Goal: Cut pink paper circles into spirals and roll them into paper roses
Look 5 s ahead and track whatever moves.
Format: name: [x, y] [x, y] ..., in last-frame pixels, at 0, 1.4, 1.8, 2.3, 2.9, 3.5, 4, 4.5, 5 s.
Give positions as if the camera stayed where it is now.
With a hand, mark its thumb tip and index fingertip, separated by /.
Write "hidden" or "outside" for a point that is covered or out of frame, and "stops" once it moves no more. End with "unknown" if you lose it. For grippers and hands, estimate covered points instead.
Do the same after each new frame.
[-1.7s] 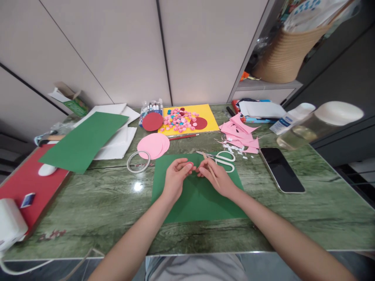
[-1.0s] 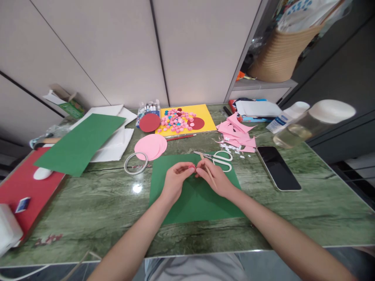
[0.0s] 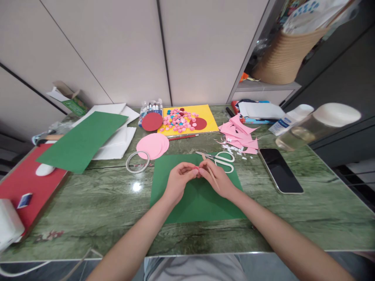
left hand: [198, 171]/[195, 169] [204, 175]/[197, 165] [202, 174]/[194, 166] [203, 175]/[196, 166] [201, 173]/[201, 168] [202, 174]/[197, 168] stops

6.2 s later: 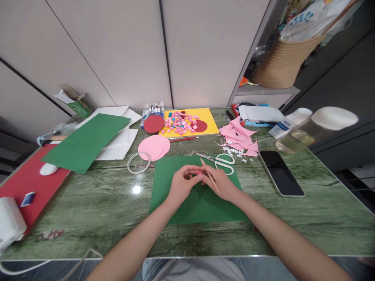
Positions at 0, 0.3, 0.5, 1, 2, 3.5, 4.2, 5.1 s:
left hand: [203, 175]/[201, 169] [203, 178]/[199, 172] [203, 177]/[198, 171] [201, 174]/[202, 172] [201, 174]/[200, 170] [197, 171]/[195, 168] [194, 168]/[191, 166] [198, 171]/[193, 170]

